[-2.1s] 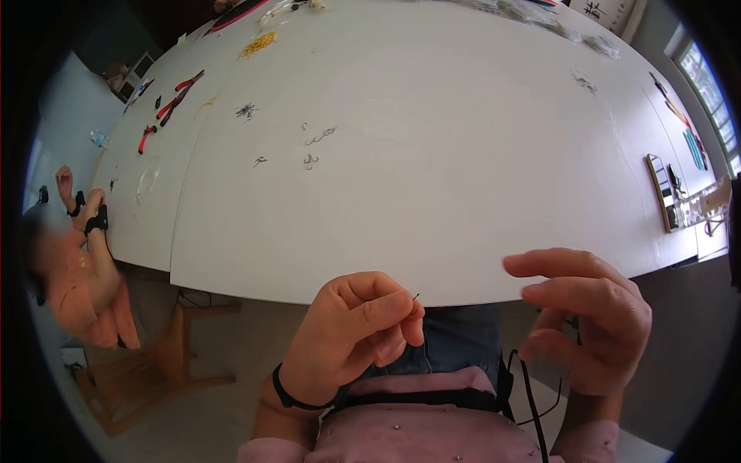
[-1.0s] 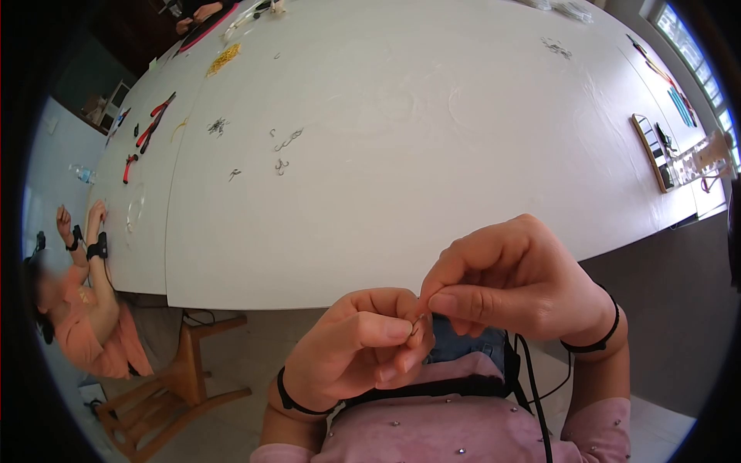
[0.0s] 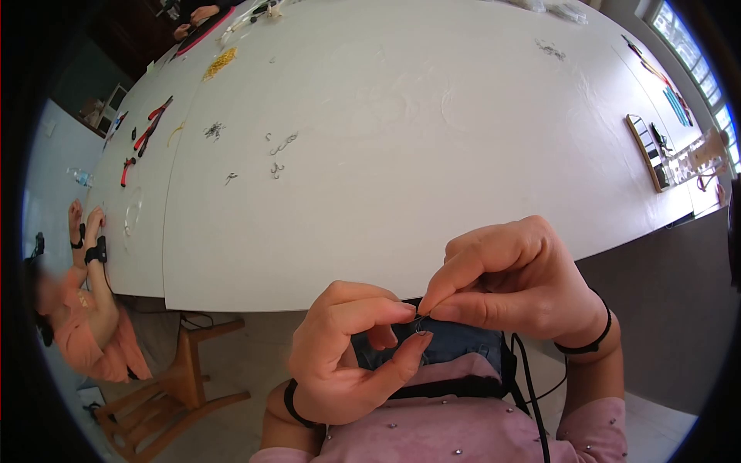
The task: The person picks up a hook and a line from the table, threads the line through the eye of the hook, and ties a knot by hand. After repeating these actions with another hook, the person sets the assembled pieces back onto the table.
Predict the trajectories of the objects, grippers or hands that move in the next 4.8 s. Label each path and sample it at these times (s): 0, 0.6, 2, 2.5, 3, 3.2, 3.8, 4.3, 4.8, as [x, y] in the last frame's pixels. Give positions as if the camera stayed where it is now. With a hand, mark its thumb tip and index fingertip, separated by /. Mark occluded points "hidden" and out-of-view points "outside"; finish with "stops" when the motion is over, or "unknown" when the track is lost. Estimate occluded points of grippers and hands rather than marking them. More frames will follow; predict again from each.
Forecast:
small dark fishing hook: [419, 325] [414, 322] [434, 352] hidden hidden hidden hidden hidden hidden
thin clear fishing line: [418, 311] [409, 320] [437, 347] hidden hidden hidden hidden hidden hidden
left hand: [419, 336]/[404, 308] [402, 331]/[389, 314] [427, 349]/[431, 341] [275, 286]/[280, 281] [249, 241]/[255, 243] [252, 241]/[258, 243] [195, 263]/[204, 271] [153, 173]/[166, 178] [206, 105]/[209, 116]
right hand: [436, 316]/[430, 308] [436, 308]/[423, 307] [452, 354]/[449, 358] unknown

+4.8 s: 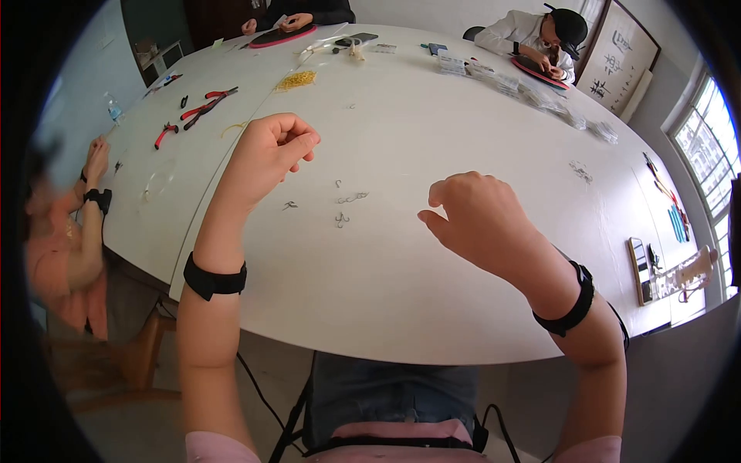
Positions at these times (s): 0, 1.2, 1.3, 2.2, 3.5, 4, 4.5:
small dark fishing hook: hidden hidden [359, 212] [359, 212] [359, 212] [360, 201] [361, 188]
left hand: [316, 134]/[314, 146] [290, 210]/[293, 208] [290, 210]/[293, 207] [344, 209]/[346, 202] [343, 200]/[340, 199] [355, 215]/[354, 210] [354, 192]/[347, 193]
right hand: [433, 214]/[454, 216] [371, 229]/[360, 222] [379, 217]/[367, 214] [385, 212]/[371, 209] [415, 195]/[393, 184] [424, 204]/[400, 172] [453, 164]/[424, 143]

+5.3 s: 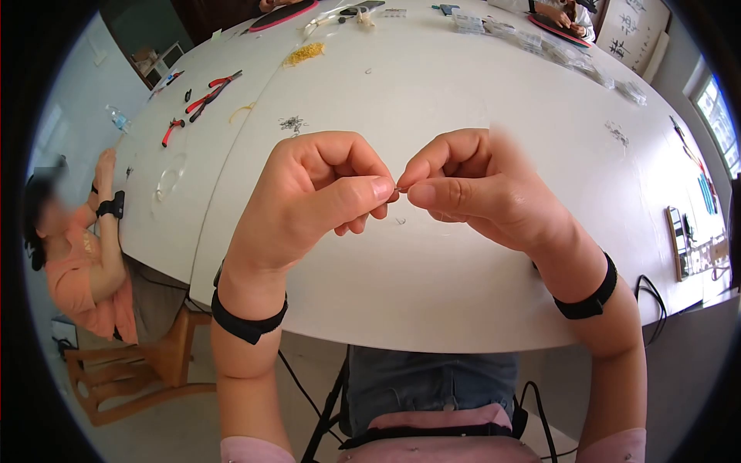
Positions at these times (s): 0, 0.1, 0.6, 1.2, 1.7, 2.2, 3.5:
small dark fishing hook: [397, 190] [396, 190] [395, 192] [393, 187] [397, 163] [397, 167] [549, 40]
thin clear fishing line: [401, 189] [399, 188] [400, 187] [396, 183] [400, 165] hidden [496, 204]
left hand: [378, 183]/[373, 195] [376, 182]/[372, 196] [379, 180]/[372, 197] [376, 179]/[372, 191] [388, 170]/[382, 181] [397, 231]/[389, 216] [375, 190]/[371, 181]
right hand: [420, 189]/[409, 191] [416, 188]/[405, 189] [417, 180]/[410, 185] [415, 179]/[407, 183] [417, 164]/[409, 169] [419, 166]/[411, 172] [571, 44]/[560, 62]

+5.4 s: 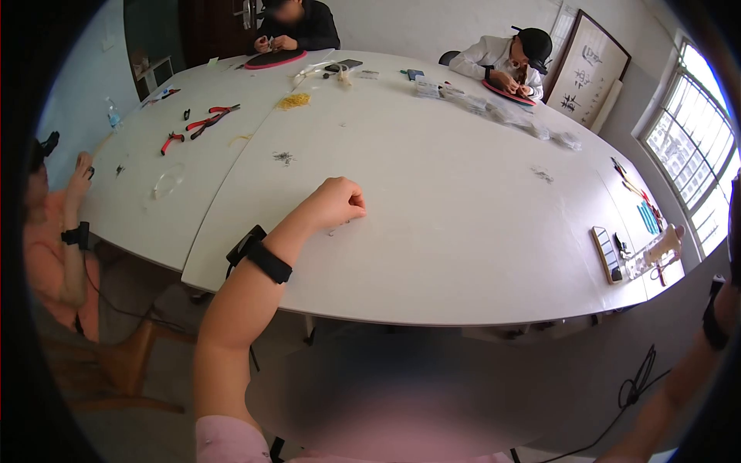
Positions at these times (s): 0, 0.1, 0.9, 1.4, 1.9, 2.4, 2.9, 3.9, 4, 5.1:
small dark fishing hook: hidden hidden [414, 199] [398, 250] [434, 201] [460, 172] [420, 220] stops
thin clear fishing line: hidden hidden hidden hidden [424, 210] [429, 184] [424, 215] [426, 208] [424, 210] [420, 217]

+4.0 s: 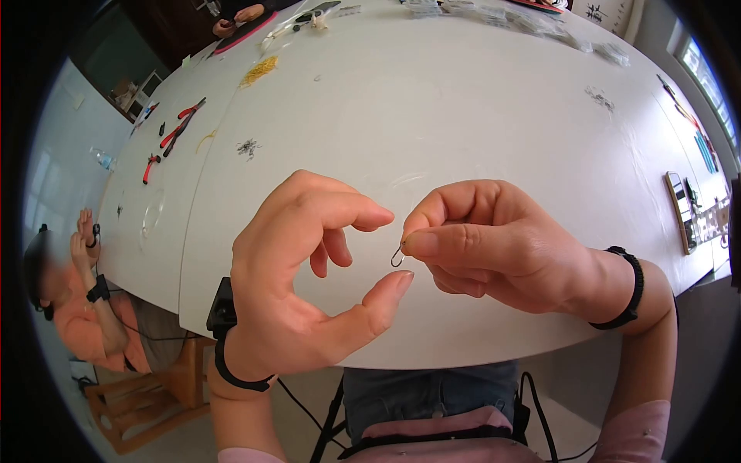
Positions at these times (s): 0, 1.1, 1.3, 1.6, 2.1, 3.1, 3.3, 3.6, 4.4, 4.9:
thin clear fishing line: [405, 237] [402, 249] [404, 249] [406, 254] [409, 248] [429, 245] [420, 255] [418, 254] [412, 254] [413, 246]
left hand: [376, 266]/[376, 231] [387, 258]/[385, 263] [383, 260]/[393, 254] [373, 260]/[398, 255] [374, 263]/[385, 258] [372, 264]/[393, 262] [375, 266]/[396, 265] [387, 266]/[388, 267] [389, 271]/[382, 274] [389, 271]/[388, 271]
right hand: [416, 239]/[410, 252] [420, 261]/[422, 254] [421, 258]/[423, 252] [422, 266]/[415, 252] [425, 261]/[428, 252] [426, 274]/[409, 239] [425, 278]/[411, 254] [426, 267]/[413, 258] [424, 261]/[420, 241] [426, 246]/[426, 236]

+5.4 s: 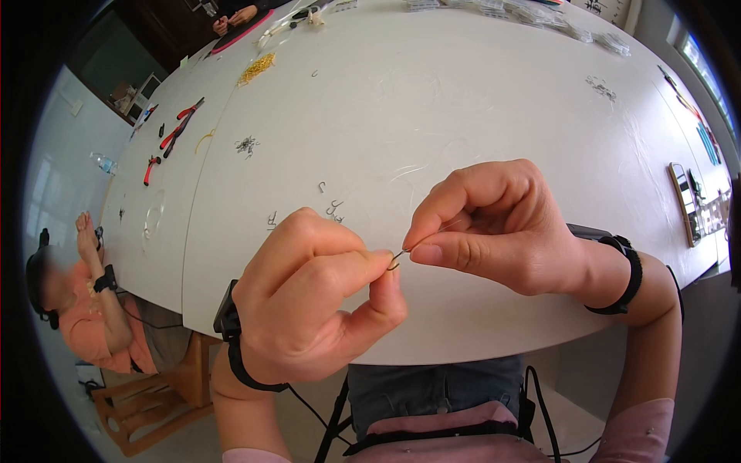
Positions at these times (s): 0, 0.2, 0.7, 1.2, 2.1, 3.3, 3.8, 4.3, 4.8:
left hand: [380, 261]/[384, 258] [375, 261]/[384, 257] [371, 257]/[389, 251] [380, 259]/[380, 250] [371, 259]/[364, 265] [348, 204]/[338, 218] [301, 188]/[301, 203] [274, 415]/[259, 416] outside

